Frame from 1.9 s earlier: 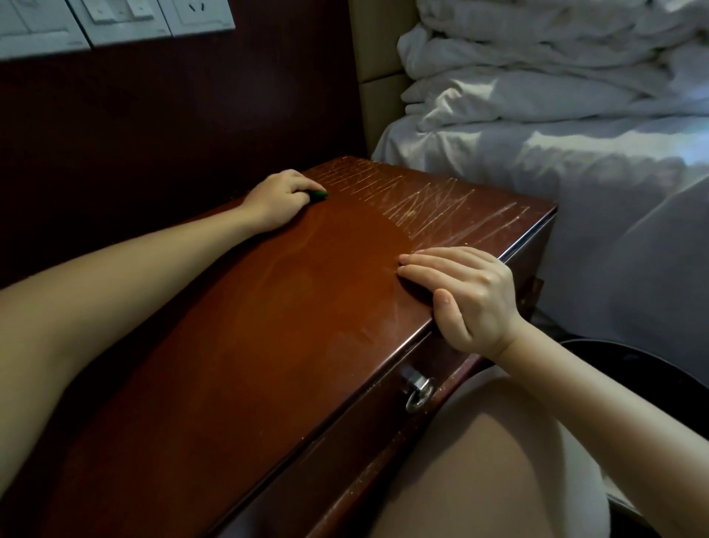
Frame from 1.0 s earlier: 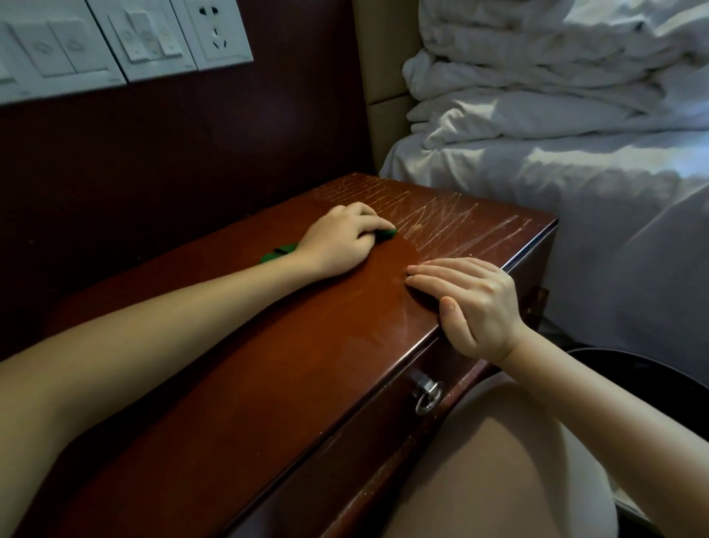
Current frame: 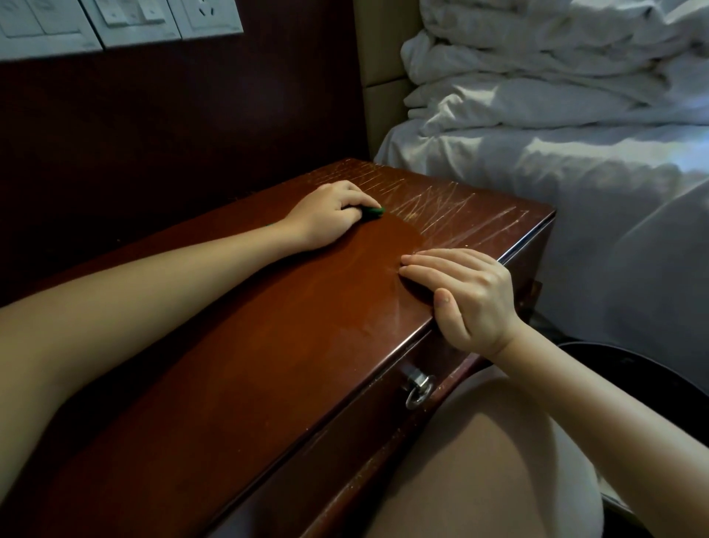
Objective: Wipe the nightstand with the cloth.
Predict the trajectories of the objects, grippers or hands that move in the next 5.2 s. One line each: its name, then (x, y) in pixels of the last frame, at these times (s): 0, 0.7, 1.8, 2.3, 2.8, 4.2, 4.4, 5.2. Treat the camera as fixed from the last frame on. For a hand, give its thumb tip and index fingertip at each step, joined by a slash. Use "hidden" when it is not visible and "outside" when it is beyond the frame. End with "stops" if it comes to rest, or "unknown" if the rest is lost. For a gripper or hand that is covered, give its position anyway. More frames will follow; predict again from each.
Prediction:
green cloth: (370, 213) (304, 185) (346, 199) (395, 240) (348, 209) (294, 175) (297, 176) (307, 199)
left hand: (358, 208)/(380, 205) (294, 185)/(313, 184) (337, 193)/(357, 187) (384, 230)/(411, 226) (339, 203)/(360, 202) (283, 178)/(302, 172) (285, 178)/(304, 172) (297, 191)/(317, 190)
right hand: (439, 272)/(402, 262) (440, 273)/(402, 263) (439, 273)/(403, 262) (438, 272)/(401, 262) (432, 269)/(399, 264) (358, 246)/(343, 219) stops

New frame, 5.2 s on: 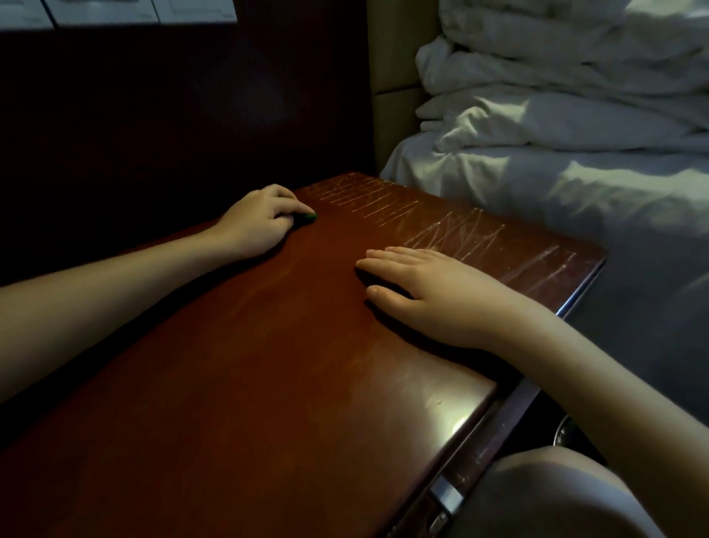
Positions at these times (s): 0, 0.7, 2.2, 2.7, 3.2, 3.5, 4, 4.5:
green cloth: (304, 219) (306, 185) (312, 209) (313, 183) (317, 183) (315, 191) (319, 223) (324, 233)
left hand: (291, 209)/(315, 208) (290, 186)/(311, 178) (300, 203)/(323, 202) (301, 181)/(321, 177) (303, 181)/(324, 179) (304, 184)/(324, 183) (307, 213)/(332, 211) (308, 227)/(337, 225)

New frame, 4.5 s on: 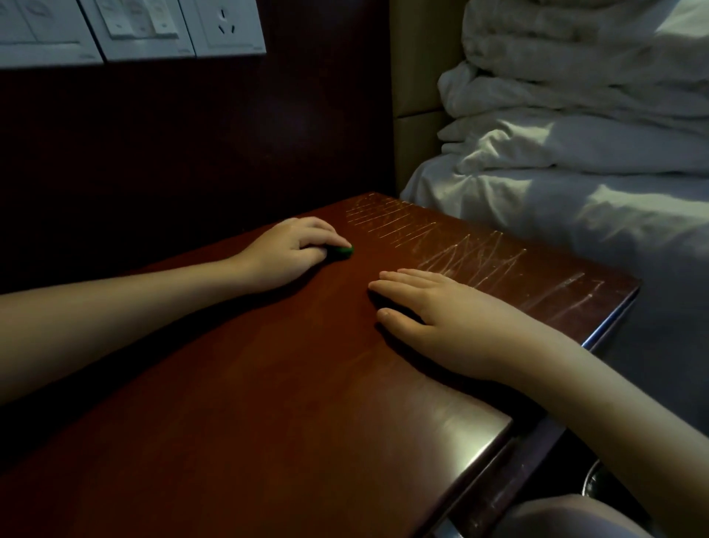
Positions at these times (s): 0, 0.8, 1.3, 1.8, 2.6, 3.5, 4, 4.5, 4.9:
green cloth: (340, 252) (345, 199) (344, 203) (343, 221) (350, 238) (353, 196) (354, 203) (356, 242) (354, 274)
left hand: (324, 246)/(352, 244) (330, 199)/(352, 195) (332, 198)/(352, 197) (335, 213)/(356, 214) (336, 233)/(361, 233) (342, 197)/(360, 191) (343, 199)/(363, 197) (343, 237)/(369, 238) (335, 271)/(369, 270)

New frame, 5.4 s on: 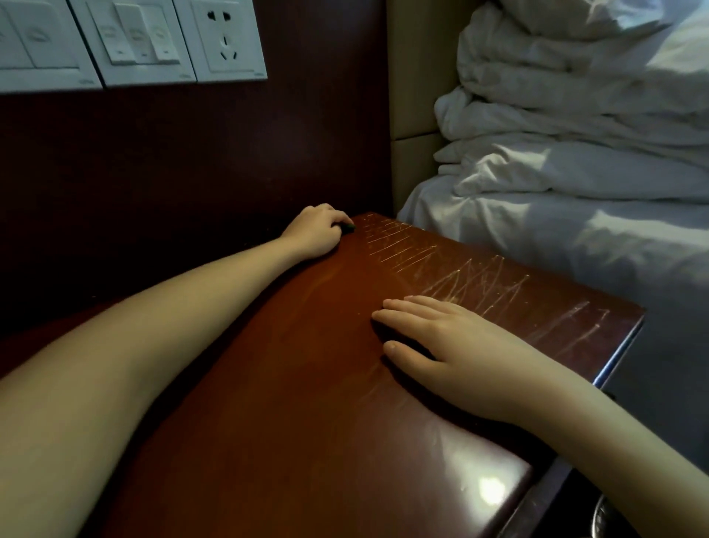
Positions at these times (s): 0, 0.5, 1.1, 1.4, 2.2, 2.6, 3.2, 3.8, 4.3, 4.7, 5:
green cloth: (346, 228) (357, 214) (357, 223) (358, 247) (364, 250) (356, 224) (367, 212) (367, 218) (370, 248) (373, 282) (370, 262)
left hand: (336, 225)/(353, 224) (344, 216)/(363, 211) (347, 220)/(366, 217) (348, 242)/(370, 239) (349, 246)/(373, 246) (349, 220)/(364, 215) (357, 212)/(371, 206) (357, 215)/(374, 213) (359, 241)/(381, 241) (358, 278)/(385, 277) (355, 257)/(381, 258)

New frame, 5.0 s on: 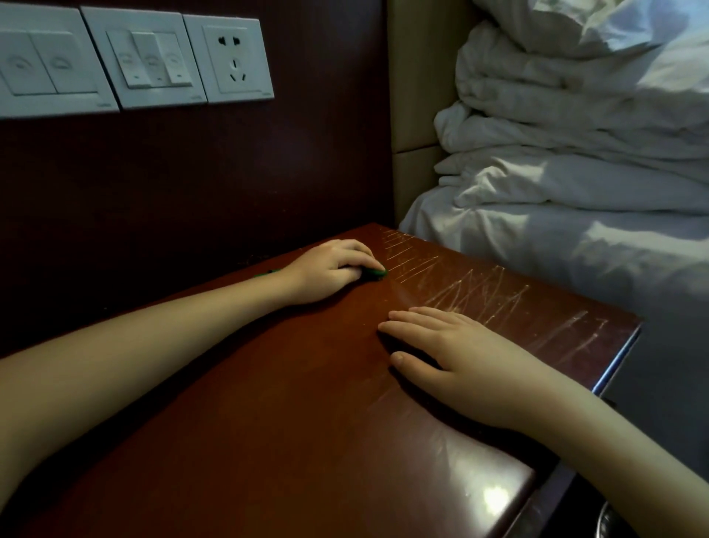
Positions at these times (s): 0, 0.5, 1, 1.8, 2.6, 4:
green cloth: (373, 273) (371, 231) (377, 224) (379, 238) (380, 291) (382, 227)
left hand: (360, 268)/(384, 269) (361, 229)/(377, 225) (364, 223)/(384, 220) (368, 232)/(387, 233) (364, 286)/(391, 288) (366, 225)/(389, 222)

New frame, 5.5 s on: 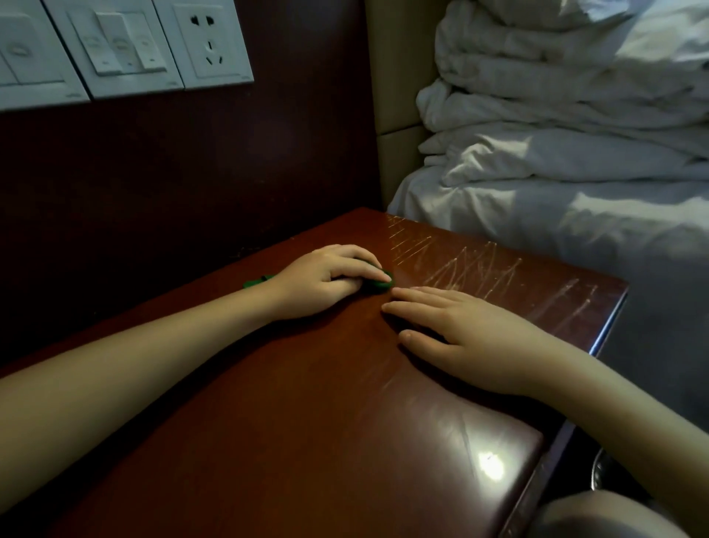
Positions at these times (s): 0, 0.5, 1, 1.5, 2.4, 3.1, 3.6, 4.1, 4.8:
green cloth: (379, 284) (353, 221) (373, 211) (383, 222) (388, 287) (376, 225) (384, 213) (388, 224) (398, 285)
left hand: (362, 278)/(391, 279) (341, 219)/(361, 216) (358, 211)/(379, 205) (371, 216)/(392, 217) (372, 282)/(401, 281) (365, 222)/(385, 221) (369, 214)/(391, 212) (377, 221)/(398, 220) (377, 285)/(409, 283)
right hand: (390, 330)/(368, 294) (401, 327)/(376, 292) (427, 335)/(382, 296) (420, 335)/(386, 295) (416, 329)/(391, 297) (433, 344)/(396, 301) (424, 340)/(396, 302) (425, 335)/(396, 301) (431, 334)/(402, 305)

